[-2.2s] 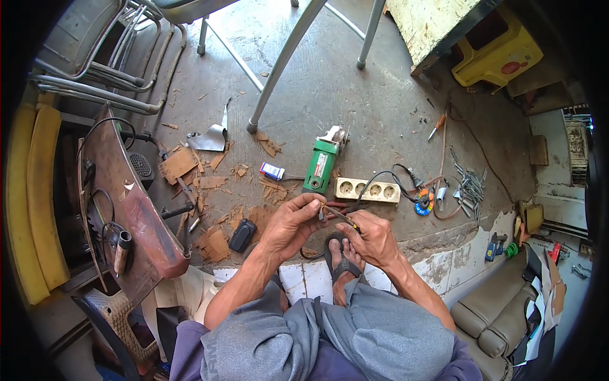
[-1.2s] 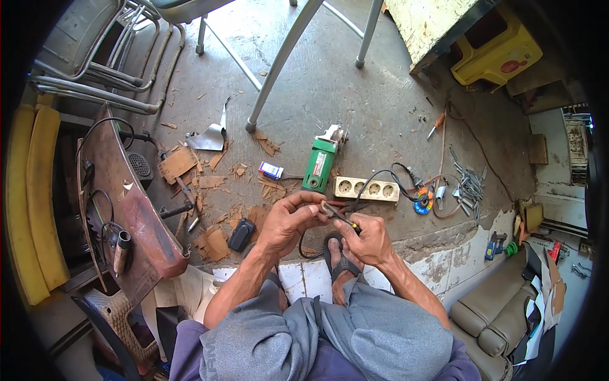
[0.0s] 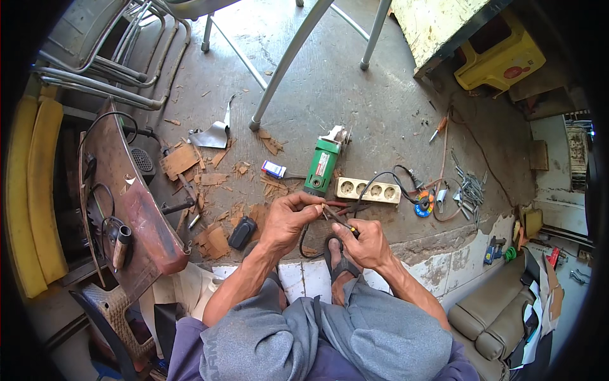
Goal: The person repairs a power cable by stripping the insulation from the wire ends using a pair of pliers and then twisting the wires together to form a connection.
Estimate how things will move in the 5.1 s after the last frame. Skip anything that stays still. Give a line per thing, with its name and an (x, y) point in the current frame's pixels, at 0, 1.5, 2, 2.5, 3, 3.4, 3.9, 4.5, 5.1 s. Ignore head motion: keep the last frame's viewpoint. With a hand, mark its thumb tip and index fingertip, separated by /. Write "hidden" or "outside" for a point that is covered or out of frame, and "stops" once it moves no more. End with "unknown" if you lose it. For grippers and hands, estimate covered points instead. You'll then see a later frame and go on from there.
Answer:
black and yellow long-nose pliers: (345, 224) (347, 214) (349, 211) (347, 214) (347, 216) (349, 215) (349, 216) (346, 215) (342, 217)
small carbon brush with spring and copper wire: (324, 206) (326, 201) (327, 197) (323, 197) (325, 197) (330, 195) (329, 195) (328, 198) (322, 197)
left hand: (321, 207)/(321, 200) (323, 202)/(322, 197) (324, 200)/(324, 195) (317, 196)/(321, 198) (322, 199)/(323, 198) (328, 195)/(328, 196) (327, 196)/(327, 198) (325, 198)/(326, 198) (320, 196)/(319, 199)
right hand: (336, 226)/(345, 239) (345, 218)/(357, 214) (344, 217)/(356, 215) (341, 219)/(351, 217) (340, 219)/(353, 223) (341, 217)/(356, 223) (340, 219)/(355, 225) (340, 218)/(344, 238) (333, 219)/(343, 229)

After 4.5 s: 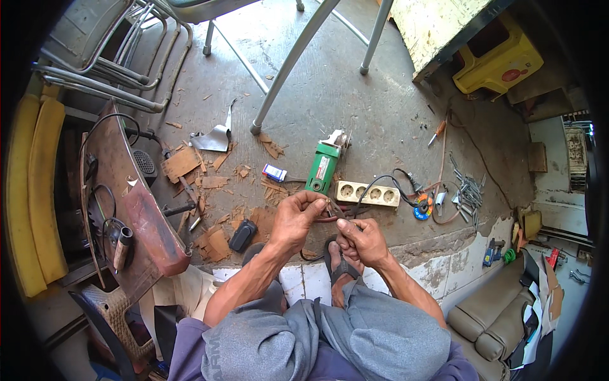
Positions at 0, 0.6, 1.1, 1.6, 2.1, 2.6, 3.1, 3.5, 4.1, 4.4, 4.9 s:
black and yellow long-nose pliers: (345, 218) (342, 220) (343, 219) (342, 220) (339, 223) (339, 217) (337, 216) (337, 219) (332, 221) (327, 218) (336, 224)
small carbon brush with spring and copper wire: (328, 201) (322, 200) (324, 198) (323, 199) (321, 203) stops
left hand: (325, 201)/(326, 201) (320, 199)/(319, 202) (322, 198)/(321, 200) (320, 201)/(318, 204) (319, 202)/(318, 206) (320, 201)/(319, 207) (316, 202)/(317, 209) (317, 200)/(317, 205) (312, 199)/(313, 205) (312, 203)/(310, 209) (316, 201)/(314, 205)
right hand: (340, 221)/(344, 240) (333, 221)/(343, 232) (334, 222)/(346, 228) (336, 223)/(345, 225) (332, 232)/(337, 236) (343, 224)/(350, 229) (343, 224)/(348, 229) (330, 226)/(335, 242) (327, 225)/(335, 233) (329, 227)/(336, 228) (329, 228)/(336, 242)

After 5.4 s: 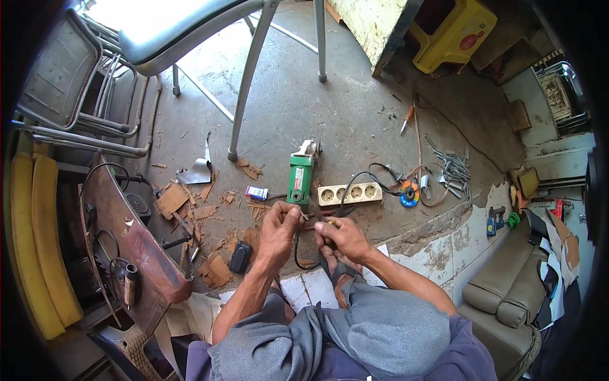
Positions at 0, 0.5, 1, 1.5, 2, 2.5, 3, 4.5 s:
black and yellow long-nose pliers: (322, 220) (330, 206) (329, 211) (323, 225) (322, 226) (323, 225) (318, 233) (318, 231)
right hand: (316, 226)/(319, 236) (313, 217)/(317, 213) (318, 221)/(322, 223) (315, 230)/(318, 247) (313, 231)/(323, 247) (315, 228)/(325, 247) (311, 239)/(322, 253) (312, 235)/(321, 239)

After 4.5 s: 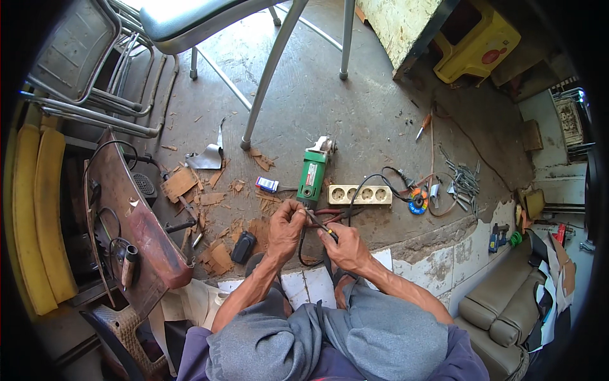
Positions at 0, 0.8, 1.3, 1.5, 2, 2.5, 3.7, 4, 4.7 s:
black and yellow long-nose pliers: (325, 229) (322, 218) stops
small carbon brush with spring and copper wire: (307, 211) (304, 205) (305, 207) (303, 205) (306, 202) (308, 196) (307, 198) stops
left hand: (303, 209)/(305, 214) (300, 204)/(301, 208) (301, 205)/(303, 208) (301, 204)/(303, 207) (304, 203)/(307, 204) stops
right hand: (320, 233)/(328, 237) (324, 226)/(332, 222) (321, 229)/(332, 226) (319, 228)/(332, 228) (322, 227)/(334, 230) (325, 225)/(334, 224) (321, 226)/(328, 234) (329, 225)/(336, 224) (319, 227)/(324, 237)

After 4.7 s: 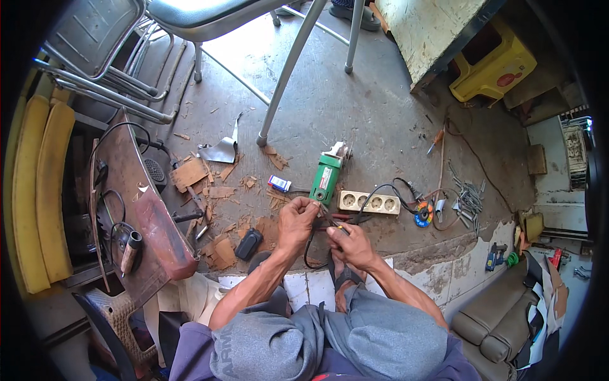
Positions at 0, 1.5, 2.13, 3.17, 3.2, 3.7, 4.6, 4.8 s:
black and yellow long-nose pliers: (334, 224) (333, 224) (329, 223) (395, 242) stops
small carbon brush with spring and copper wire: (319, 204) (316, 202) (316, 202) (325, 216) (325, 217) (330, 217) stops
left hand: (316, 201)/(319, 205) (312, 202)/(313, 206) (312, 200)/(313, 204) (321, 218)/(323, 213) (321, 219)/(323, 214) (326, 216)/(329, 218) (329, 215)/(331, 214) (326, 212)/(329, 211)
right hand: (329, 231)/(333, 241) (325, 228)/(331, 243) (323, 229)/(327, 238) (333, 219)/(330, 213) (332, 219)/(330, 214) (334, 218)/(333, 217) (336, 213)/(335, 216) (340, 214)/(341, 212)

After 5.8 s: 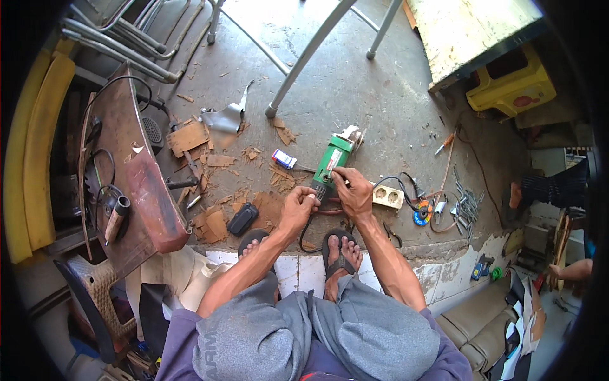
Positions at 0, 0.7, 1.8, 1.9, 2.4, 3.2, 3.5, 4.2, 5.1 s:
small carbon brush with spring and copper wire: (345, 181) (345, 180) (329, 183) (328, 183) (327, 183) (329, 182) hidden hidden hidden
left hand: (313, 194)/(315, 193) (320, 182)/(316, 174) (326, 187)/(324, 177) (326, 187)/(325, 177) (326, 187)/(325, 174) (326, 186)/(326, 176) (326, 184)/(326, 177) stops
right hand: (336, 176)/(338, 169) (332, 172)/(334, 167) (332, 188)/(336, 183) (332, 188)/(335, 183) (330, 188)/(335, 187) (335, 180)/(336, 181) (336, 180)/(338, 183) (333, 180)/(336, 181) (344, 230)/(348, 224)

